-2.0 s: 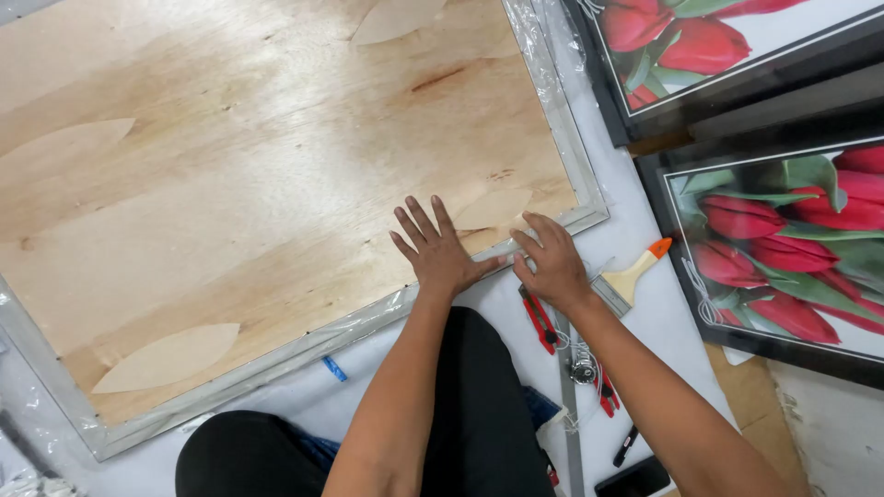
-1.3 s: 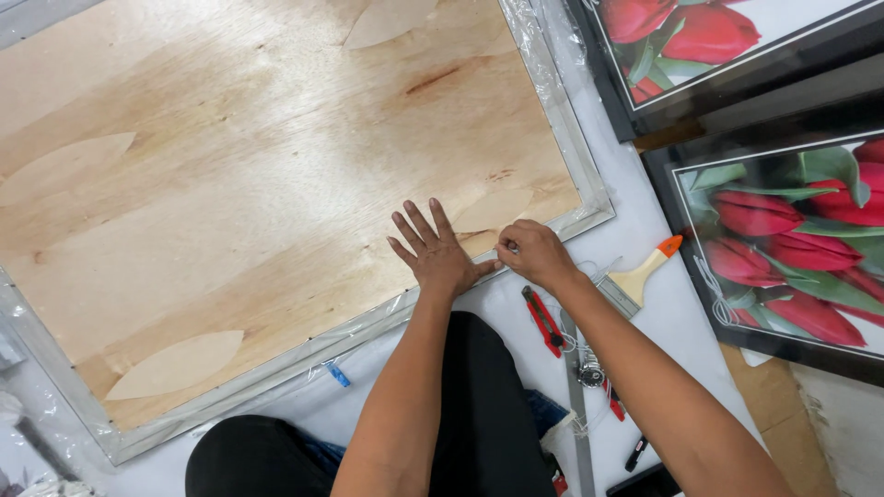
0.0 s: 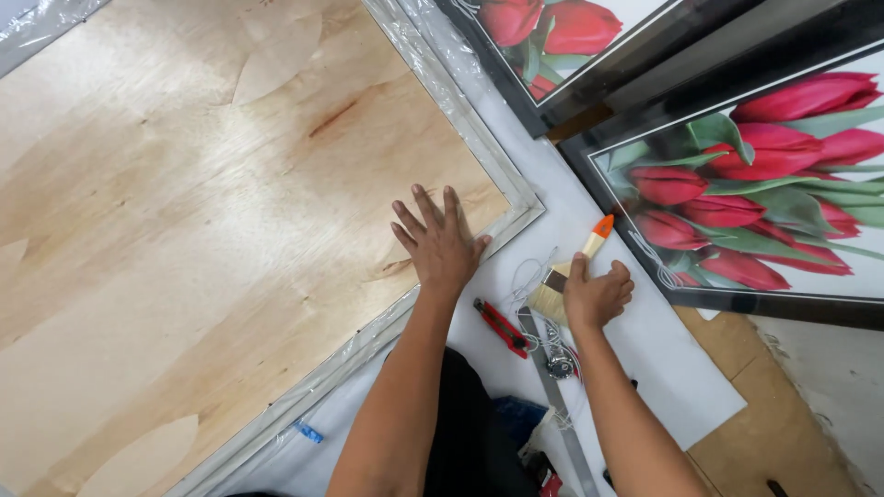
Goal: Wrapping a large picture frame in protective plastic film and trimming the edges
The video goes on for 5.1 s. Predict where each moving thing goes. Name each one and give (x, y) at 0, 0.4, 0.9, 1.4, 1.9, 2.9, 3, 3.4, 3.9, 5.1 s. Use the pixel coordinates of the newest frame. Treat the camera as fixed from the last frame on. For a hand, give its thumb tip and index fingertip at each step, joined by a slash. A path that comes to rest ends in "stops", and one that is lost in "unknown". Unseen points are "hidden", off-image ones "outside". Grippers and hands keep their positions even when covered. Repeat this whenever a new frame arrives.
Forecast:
wide paintbrush with orange-tipped wooden handle: (572, 271) (568, 257) (591, 235) (584, 225) (583, 227) (570, 237) (572, 237) (575, 228) (566, 203) (534, 180)
left hand: (488, 242)/(446, 189) (506, 224)/(444, 191) (506, 217)/(437, 177) (509, 218)/(440, 175) (508, 218)/(439, 174) (504, 215)/(514, 161) (505, 218)/(516, 160) (505, 201)/(512, 155) (492, 209)/(494, 152) (486, 201)/(488, 142)
right hand: (578, 256)/(613, 263) (561, 240)/(576, 232) (524, 216)/(535, 214) (519, 216)/(533, 218) (520, 213)/(531, 217) (530, 200)/(533, 200) (529, 199)/(533, 198) (523, 201)/(521, 195) (514, 170)/(514, 167) (486, 162)/(485, 145)

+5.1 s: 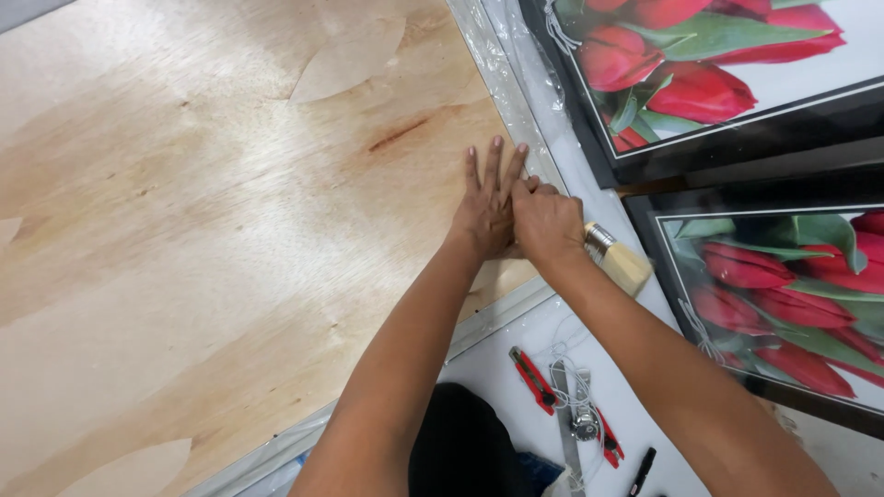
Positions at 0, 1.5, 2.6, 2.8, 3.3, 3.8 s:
wide paintbrush with orange-tipped wooden handle: (584, 232) (560, 142) (565, 137) (562, 150) (494, 88) (501, 9)
left hand: (524, 240)/(536, 179) (478, 179)/(491, 114) (484, 174)/(496, 112) (477, 178)/(494, 118) (427, 64)/(426, 16) (427, 65)/(426, 22)
right hand: (530, 199)/(530, 181) (493, 116)/(493, 111) (500, 115)/(499, 107) (502, 126)/(496, 103) (453, 37)/(451, 27) (426, 6)/(425, 5)

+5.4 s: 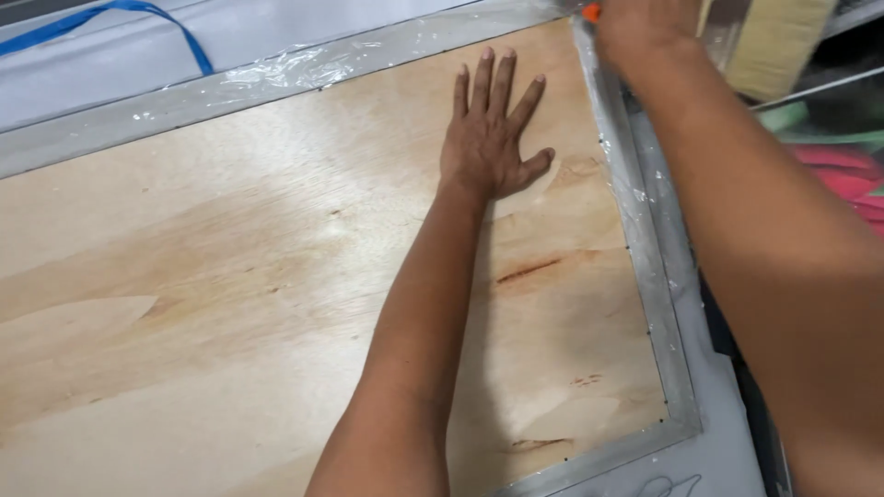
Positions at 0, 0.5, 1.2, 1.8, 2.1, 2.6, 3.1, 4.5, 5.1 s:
wide paintbrush with orange-tipped wooden handle: (711, 28) (697, 56) (678, 70) (703, 37) (705, 59) outside outside (710, 58) (689, 91)
left hand: (548, 149)/(537, 76) (552, 144)/(543, 66) (568, 138)/(565, 52) (574, 124)/(571, 37) (591, 124)/(589, 33) (603, 127)/(604, 36) (603, 119)/(606, 27) (581, 99)/(552, 6) (521, 65)/outside
right hand: (588, 5)/(595, 6) (618, 28)/(614, 15) (620, 17)/outside (631, 12)/outside outside outside outside (639, 21)/outside (619, 33)/outside

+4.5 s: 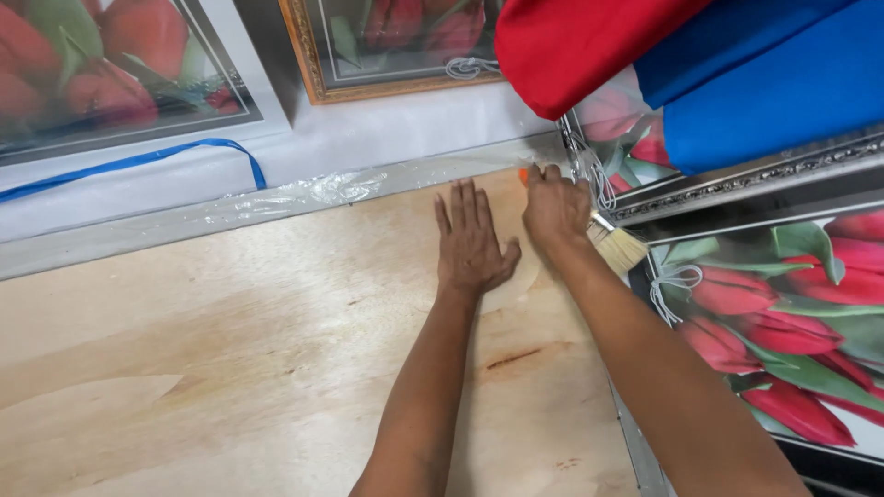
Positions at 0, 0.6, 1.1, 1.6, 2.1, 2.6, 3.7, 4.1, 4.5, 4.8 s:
wide paintbrush with orange-tipped wooden handle: (588, 217) (581, 236) (538, 143) (526, 172) (536, 164) (527, 194) (441, 213) (451, 195) (335, 190) (319, 180)
left hand: (511, 243)/(483, 190) (467, 223)/(433, 154) (463, 222)/(439, 160) (462, 226)/(438, 164) (465, 228)/(440, 166) (461, 226)/(433, 159) (363, 259)/(320, 193) (270, 307)/(218, 259) (270, 302)/(224, 254) (263, 300)/(219, 254)
right hand: (539, 197)/(534, 174) (528, 204)/(522, 183) (471, 167)/(465, 155) (465, 182)/(455, 173) (470, 177)/(461, 167) (467, 189)/(459, 173) (375, 225)/(363, 198) (381, 200)/(374, 183) (258, 215)/(253, 200) (254, 213)/(248, 203)

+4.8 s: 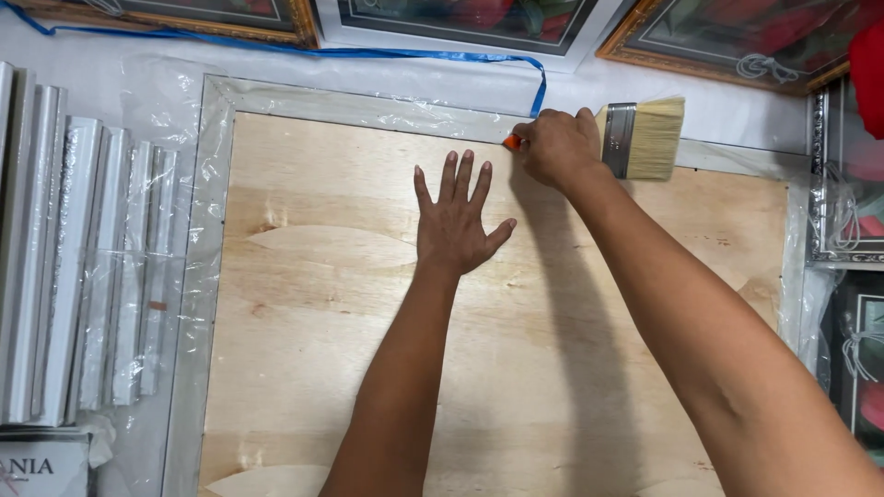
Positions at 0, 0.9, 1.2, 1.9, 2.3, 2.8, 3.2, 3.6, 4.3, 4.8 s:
wide paintbrush with orange-tipped wooden handle: (595, 141) (594, 168) (593, 180) (495, 87) (494, 96) (496, 120) (405, 77) (409, 61) (402, 105) (400, 77)
left hand: (513, 222)/(487, 170) (511, 223)/(489, 165) (452, 183)/(414, 123) (444, 168)/(421, 106) (442, 163)/(418, 97) (352, 160)/(318, 118) (357, 162)/(301, 107) (355, 161)/(307, 111) (346, 167)/(312, 118) (306, 142)/(257, 73)
right hand: (526, 148)/(517, 138) (530, 157)/(523, 138) (537, 157)/(531, 137) (433, 110)/(439, 109) (435, 111)/(435, 107) (430, 110)/(426, 97) (329, 79)/(329, 77) (340, 77)/(340, 74) (348, 101)/(336, 66) (341, 75)/(332, 55)

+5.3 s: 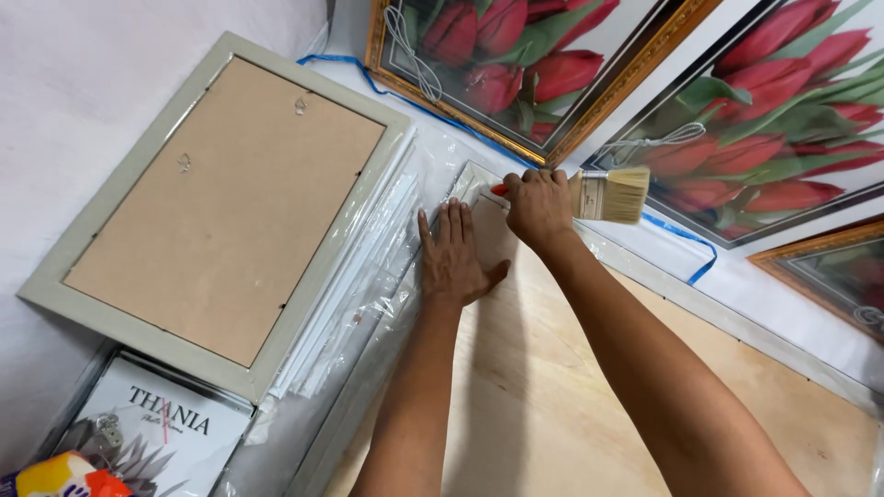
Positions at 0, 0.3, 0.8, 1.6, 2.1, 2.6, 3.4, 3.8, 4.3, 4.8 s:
wide paintbrush with orange-tipped wooden handle: (570, 193) (558, 190) (556, 192) (552, 183) (552, 224) (558, 210) (519, 227) (511, 233) (515, 280) (480, 279)
left hand: (513, 267)/(463, 206) (515, 265)/(467, 206) (514, 264)/(470, 206) (518, 260)/(468, 202) (496, 252)/(466, 200) (472, 329)/(425, 276) (468, 320)/(422, 263) (465, 319)/(420, 264) (453, 328)/(425, 285) (427, 383)/(382, 324)
right hand: (509, 193)/(510, 187) (497, 197)/(495, 192) (502, 202)/(497, 199) (503, 195)/(494, 192) (503, 210)/(499, 201) (495, 199)/(493, 190) (471, 253)/(457, 246) (465, 254)/(449, 246) (462, 277)/(457, 261) (426, 297)/(413, 291)

